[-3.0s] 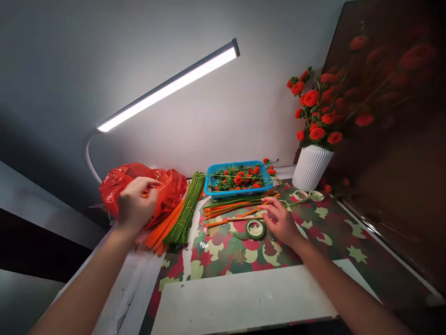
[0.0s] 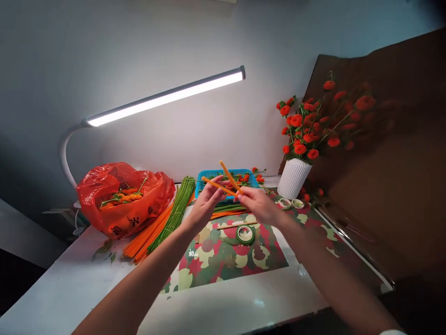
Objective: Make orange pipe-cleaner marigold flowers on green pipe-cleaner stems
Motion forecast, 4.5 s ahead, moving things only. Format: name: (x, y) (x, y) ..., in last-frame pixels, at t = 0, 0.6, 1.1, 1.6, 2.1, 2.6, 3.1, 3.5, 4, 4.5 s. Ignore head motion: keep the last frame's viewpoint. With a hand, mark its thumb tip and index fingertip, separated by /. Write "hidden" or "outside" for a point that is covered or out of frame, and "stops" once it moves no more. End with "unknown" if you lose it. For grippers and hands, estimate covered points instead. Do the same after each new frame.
orange pipe cleaner: (220, 187) (234, 229) (213, 248) (173, 228) (222, 194) (229, 195) (216, 206) (225, 205) (182, 202) (180, 204)
orange pipe cleaner: (231, 178) (238, 234) (219, 242) (286, 198) (232, 187) (234, 192) (240, 203) (234, 201) (237, 200) (235, 196)
left hand: (220, 190)/(225, 184) (221, 174)/(220, 181) (233, 194)/(230, 204) (210, 180)/(208, 183) (230, 193)/(229, 193) (233, 195)/(230, 197) (231, 200)/(231, 204) (230, 199)/(227, 205) (227, 204)/(233, 206) (231, 198)/(229, 203)
right hand: (239, 195)/(240, 202) (214, 205)/(218, 216) (228, 192)/(226, 194) (279, 162)/(272, 160) (233, 192)/(232, 189) (231, 193)/(232, 198) (235, 196)/(238, 210) (230, 199)/(234, 207) (234, 195)/(238, 210) (235, 198)/(236, 202)

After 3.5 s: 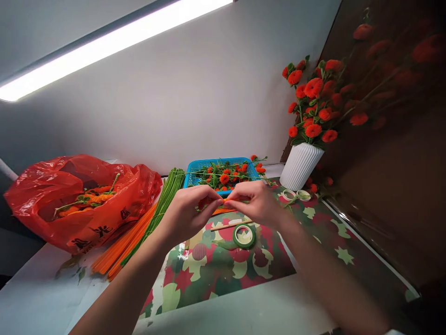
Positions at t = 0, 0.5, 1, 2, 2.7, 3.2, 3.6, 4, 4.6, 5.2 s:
orange pipe cleaner: (217, 206) (160, 206) (156, 210) (226, 225) (221, 205) (227, 208) (205, 213) (211, 207) (157, 243) (145, 250)
orange pipe cleaner: (229, 203) (232, 203) (230, 198) (246, 221) (282, 188) (233, 207) (233, 207) (279, 197) (232, 203) (233, 206)
left hand: (222, 202)/(220, 208) (219, 208)/(227, 209) (224, 200)/(221, 207) (246, 228)/(244, 238) (226, 204)/(219, 214) (225, 209)/(223, 213) (227, 208)/(225, 213) (228, 204)/(224, 204) (224, 203)/(225, 205) (226, 207)/(225, 209)
right hand: (223, 202)/(228, 210) (228, 198)/(234, 215) (230, 200)/(231, 205) (250, 218)/(256, 227) (233, 201)/(233, 212) (233, 211)/(232, 215) (232, 207)/(234, 213) (233, 202)/(234, 208) (231, 203)/(232, 208) (232, 207)/(238, 214)

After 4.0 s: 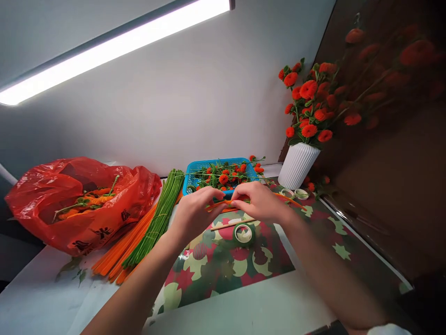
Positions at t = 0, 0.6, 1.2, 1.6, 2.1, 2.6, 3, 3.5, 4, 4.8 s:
orange pipe cleaner: (211, 207) (158, 243) (147, 250) (148, 249) (150, 251) (219, 205) (210, 210) (223, 202) (224, 207) (226, 211)
orange pipe cleaner: (277, 195) (231, 202) (232, 206) (234, 208) (232, 207) (282, 192) (278, 201) (230, 201) (280, 199) (233, 210)
left hand: (228, 203)/(224, 204) (223, 202)/(225, 205) (225, 207)/(224, 208) (225, 210)/(229, 210) (223, 209)/(224, 214) (224, 202)/(219, 211) (224, 204)/(221, 205) (220, 202)/(225, 202) (222, 205)/(221, 209) (223, 211)/(224, 215)
right hand: (232, 201)/(234, 208) (230, 202)/(231, 208) (231, 206)/(238, 213) (232, 209)/(240, 214) (229, 208)/(237, 214) (228, 200)/(231, 208) (228, 204)/(234, 212) (226, 202)/(237, 210) (231, 207)/(234, 213) (233, 211)/(240, 219)

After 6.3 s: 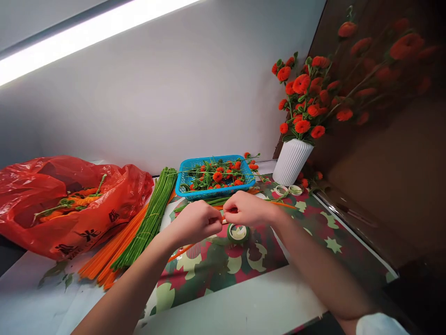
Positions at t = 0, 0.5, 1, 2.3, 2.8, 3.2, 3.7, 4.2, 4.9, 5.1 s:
orange pipe cleaner: (183, 250) (185, 240) (231, 194) (220, 186) (219, 191) (220, 194) (225, 207) (264, 191) (215, 194) (210, 206)
orange pipe cleaner: (274, 203) (224, 215) (351, 176) (303, 194) (303, 193) (306, 192) (306, 187) (298, 185) (294, 184) (294, 187)
thin wooden stick: (225, 221) (225, 221) (225, 221) (223, 169) (213, 165) (219, 171) (243, 220) (222, 217) (235, 176) (240, 210)
left hand: (212, 225)/(206, 231) (217, 221)/(216, 234) (202, 203)/(192, 215) (213, 188)/(213, 188) (208, 183)/(208, 187) (210, 184)/(209, 191) (217, 213)/(211, 219) (222, 222)/(217, 224) (210, 188)/(204, 193) (207, 200)/(201, 204)
right hand: (231, 217)/(240, 215) (231, 215)/(242, 217) (288, 183)/(287, 186) (226, 188)/(233, 198) (224, 194)/(235, 203) (225, 197)/(237, 205) (229, 203)/(229, 207) (223, 211)/(226, 220) (217, 200)/(212, 202) (217, 208)/(216, 210)

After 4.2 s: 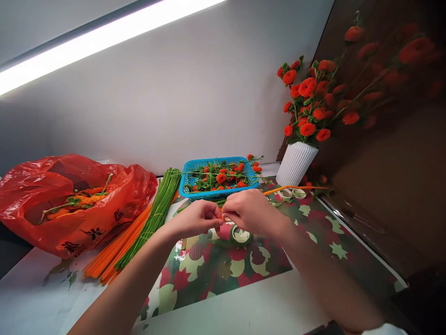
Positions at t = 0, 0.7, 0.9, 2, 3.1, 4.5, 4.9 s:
orange pipe cleaner: (268, 194) (219, 196) (215, 207) (222, 193) (227, 212) (218, 197) (223, 191)
orange pipe cleaner: (303, 188) (300, 187) (300, 190) (302, 180) (300, 191) (294, 194) (300, 196)
thin wooden stick: (226, 219) (241, 178) (246, 212) (230, 171) (229, 212) (222, 195) (241, 179)
left hand: (226, 224)/(220, 226) (215, 189)/(209, 194) (212, 201)/(205, 205) (228, 200)/(227, 208) (224, 214)/(215, 225) (214, 200)/(207, 214) (219, 196)/(219, 208)
right hand: (227, 213)/(230, 222) (222, 202)/(216, 204) (222, 210)/(220, 211) (226, 192)/(224, 198) (233, 206)/(234, 213) (223, 194)/(224, 199) (229, 194)/(230, 198)

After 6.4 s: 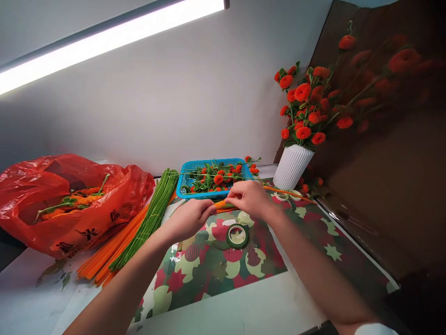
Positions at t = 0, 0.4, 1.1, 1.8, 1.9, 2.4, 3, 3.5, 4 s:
orange pipe cleaner: (220, 204) (220, 191) (218, 187) (225, 214) (224, 217) (217, 193) (219, 189) (219, 219) (219, 194)
orange pipe cleaner: (289, 193) (293, 203) (292, 203) (307, 213) (298, 200) (297, 178) (284, 194) (281, 196) (289, 190)
thin wooden stick: (227, 202) (236, 181) (231, 175) (245, 211) (241, 216) (227, 189) (234, 180) (235, 220) (231, 187)
left hand: (217, 206)/(210, 220) (213, 195)/(213, 208) (213, 189)/(212, 203) (220, 215)/(210, 229) (219, 219)/(205, 231) (213, 198)/(209, 211) (213, 192)/(211, 207) (214, 220)/(205, 233) (213, 199)/(208, 213)
right hand: (227, 200)/(229, 203) (229, 191)/(227, 196) (228, 185)/(223, 184) (237, 213)/(237, 212) (235, 215)/(236, 214) (227, 188)/(227, 193) (231, 188)/(232, 188) (232, 217)/(233, 217) (230, 187)/(230, 191)

